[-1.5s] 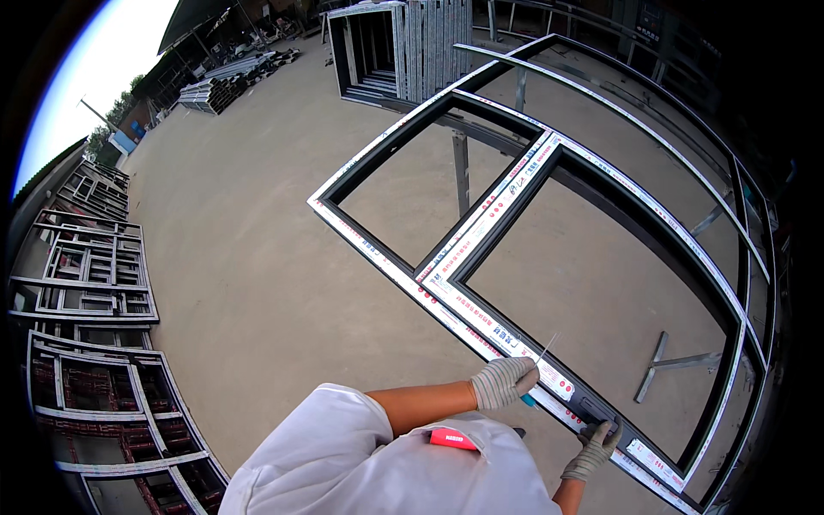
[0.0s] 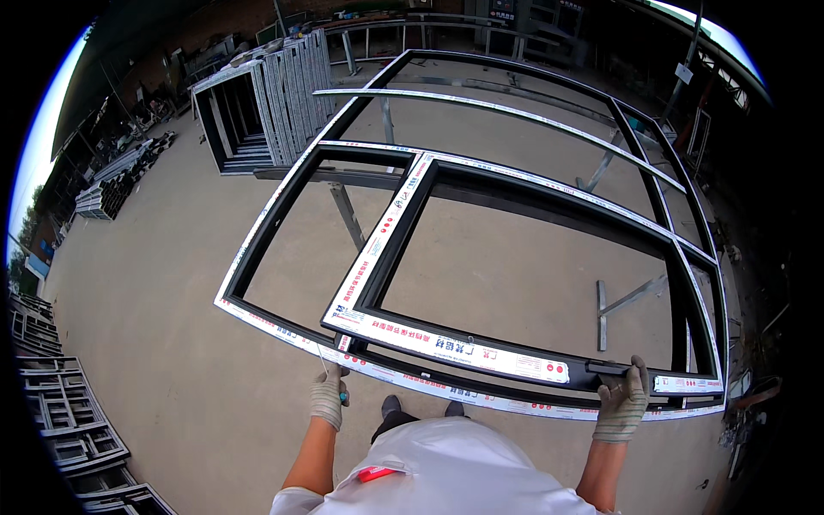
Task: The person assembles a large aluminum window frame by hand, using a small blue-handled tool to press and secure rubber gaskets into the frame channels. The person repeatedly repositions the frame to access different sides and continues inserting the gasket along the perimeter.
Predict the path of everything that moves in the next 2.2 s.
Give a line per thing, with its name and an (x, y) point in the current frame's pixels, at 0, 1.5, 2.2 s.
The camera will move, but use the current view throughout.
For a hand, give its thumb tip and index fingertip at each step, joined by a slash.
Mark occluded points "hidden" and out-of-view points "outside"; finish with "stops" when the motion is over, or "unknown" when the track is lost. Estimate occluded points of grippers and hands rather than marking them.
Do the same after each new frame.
blue T-handle hex key: (337, 389) (298, 338) (283, 286)
hinged aluminum window sash: (534, 264) (522, 288) (445, 248)
left hand: (332, 358)/(346, 370) (314, 294)/(321, 308) (297, 231)/(316, 258)
right hand: (636, 365)/(636, 355) (657, 353)/(660, 343) (388, 277)/(394, 254)

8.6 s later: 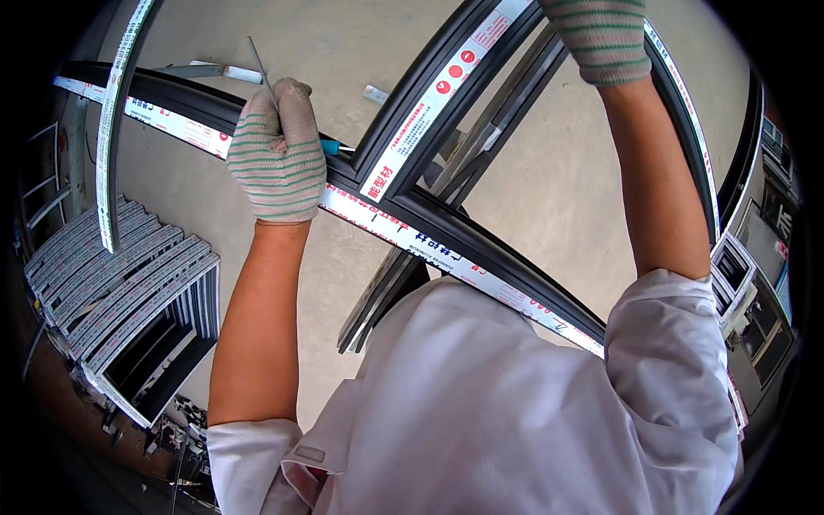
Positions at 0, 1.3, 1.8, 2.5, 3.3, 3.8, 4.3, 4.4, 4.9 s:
blue T-handle hex key: (306, 136) (321, 134) (331, 136) (333, 142) stops
left hand: (299, 83)/(307, 86) (306, 76)/(312, 79) (305, 81)/(305, 75) (289, 71)/(306, 97) (286, 72)/(299, 93) (291, 71)/(306, 82) (291, 75)/(306, 87) (292, 71)/(308, 87) (288, 71)/(304, 103)
right hand: outside (454, 113)/(448, 126) (454, 110)/(447, 134) (431, 17)/(473, 18) (480, 10)/outside (473, 13)/(461, 1) (437, 15)/(476, 16) (436, 13)/(477, 16) (431, 11)/(472, 13)

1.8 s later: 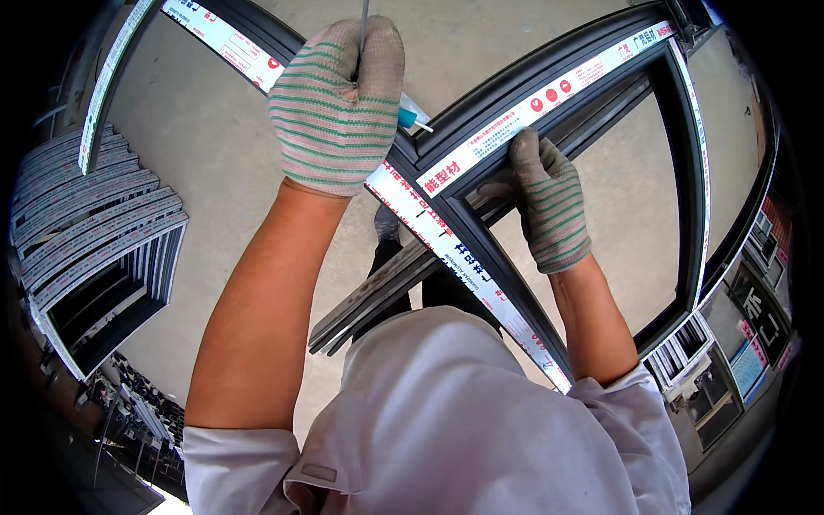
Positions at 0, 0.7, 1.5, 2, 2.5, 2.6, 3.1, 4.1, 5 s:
blue T-handle hex key: (389, 112) (399, 118) (411, 118) (414, 117) (407, 118) (409, 117) (405, 117) (412, 114) (375, 93)
left hand: (387, 42)/(379, 39) (384, 22)/(384, 59) (390, 19)/(387, 49) (391, 22)/(393, 43) (392, 24)/(394, 47) (397, 20)/(397, 47) (384, 21)/(381, 64) (389, 18)/(384, 58) (382, 32)/(378, 43)
right hand: (520, 126)/(496, 148) (513, 31)/(545, 46) (543, 40)/(528, 24) (540, 40)/(531, 26) (516, 31)/(548, 45) (517, 29)/(549, 45) (512, 25)/(546, 41) (509, 25)/(549, 35) (553, 227)/(568, 190)

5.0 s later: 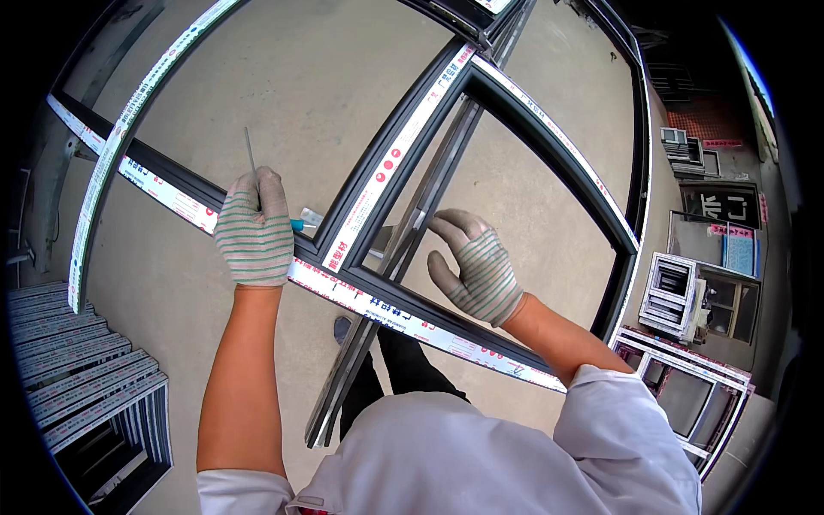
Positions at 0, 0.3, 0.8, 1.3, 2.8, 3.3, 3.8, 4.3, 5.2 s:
blue T-handle hex key: (277, 216) (270, 207) (278, 254) (492, 415) (657, 317) (676, 267) (675, 211) (662, 179) (661, 174)
left hand: (267, 173)/(269, 180) (265, 165)/(269, 178) (262, 228)/(284, 236) (481, 381)/(484, 382) (660, 307)/(651, 313) (657, 269)/(651, 259) (638, 218)/(638, 200) (633, 205)/(630, 192) (630, 203)/(628, 188)
right hand: (438, 255)/(434, 222) (474, 354)/(491, 325) (456, 349)/(475, 321) (514, 439)/(522, 412) (659, 322)/(662, 315) (676, 271)/(677, 265) (676, 215)/(678, 210) (666, 180)/(663, 175) (663, 173)/(658, 168)

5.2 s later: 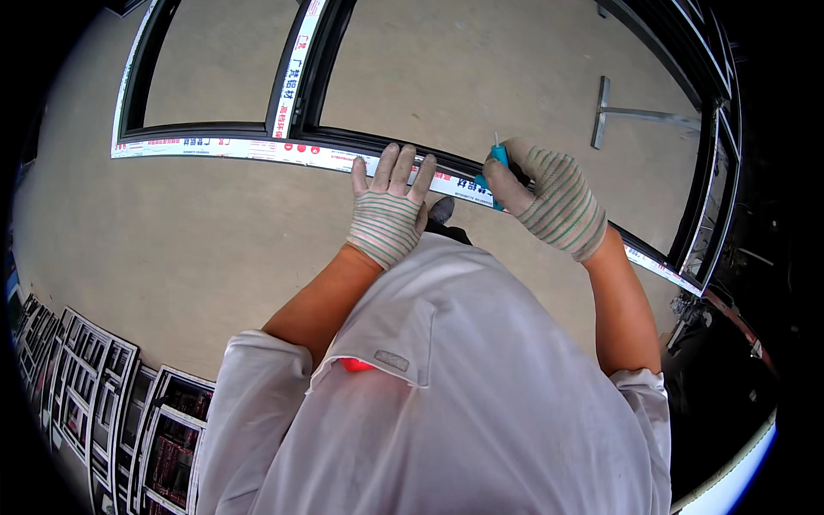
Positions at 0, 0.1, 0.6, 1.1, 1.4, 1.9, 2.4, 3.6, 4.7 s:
blue T-handle hex key: (489, 179) (484, 173) (467, 160) (429, 131) (416, 144) (443, 139) hidden (457, 146) (445, 150)
left hand: (418, 205)/(430, 158) (419, 204)/(430, 160) (422, 206)/(433, 161) (421, 203)/(432, 162) (421, 206)/(432, 165) (422, 204)/(433, 163) (422, 203)/(431, 162) (438, 160)/(429, 161) (440, 164)/(432, 160)
right hand: (491, 169)/(504, 175) (486, 159)/(500, 167) (466, 140)/(480, 150) (435, 136)/(437, 119) (430, 145)/(423, 127) (428, 145)/(442, 109) (427, 143)/(467, 136) (474, 147)/(452, 115) (442, 135)/(479, 139)

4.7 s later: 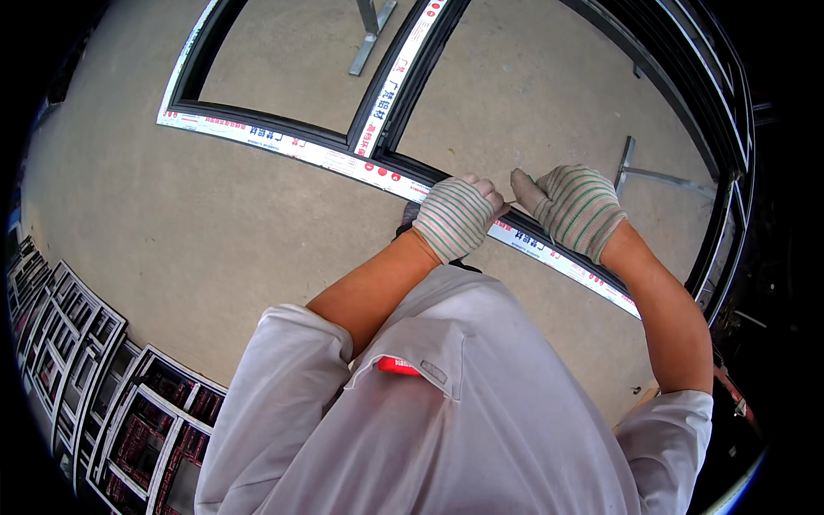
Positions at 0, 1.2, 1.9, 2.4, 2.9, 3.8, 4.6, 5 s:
blue T-handle hex key: (511, 202) (527, 211) (526, 202) (514, 203) (526, 205) (511, 207) (517, 194) hidden
right hand: (520, 192)/(545, 200) (546, 223)/(515, 172) (551, 186)/(533, 166) (523, 206)/(545, 201) (531, 209)/(516, 176) (516, 202)/(535, 210) (549, 215)/(516, 202) (539, 211)/(525, 195)

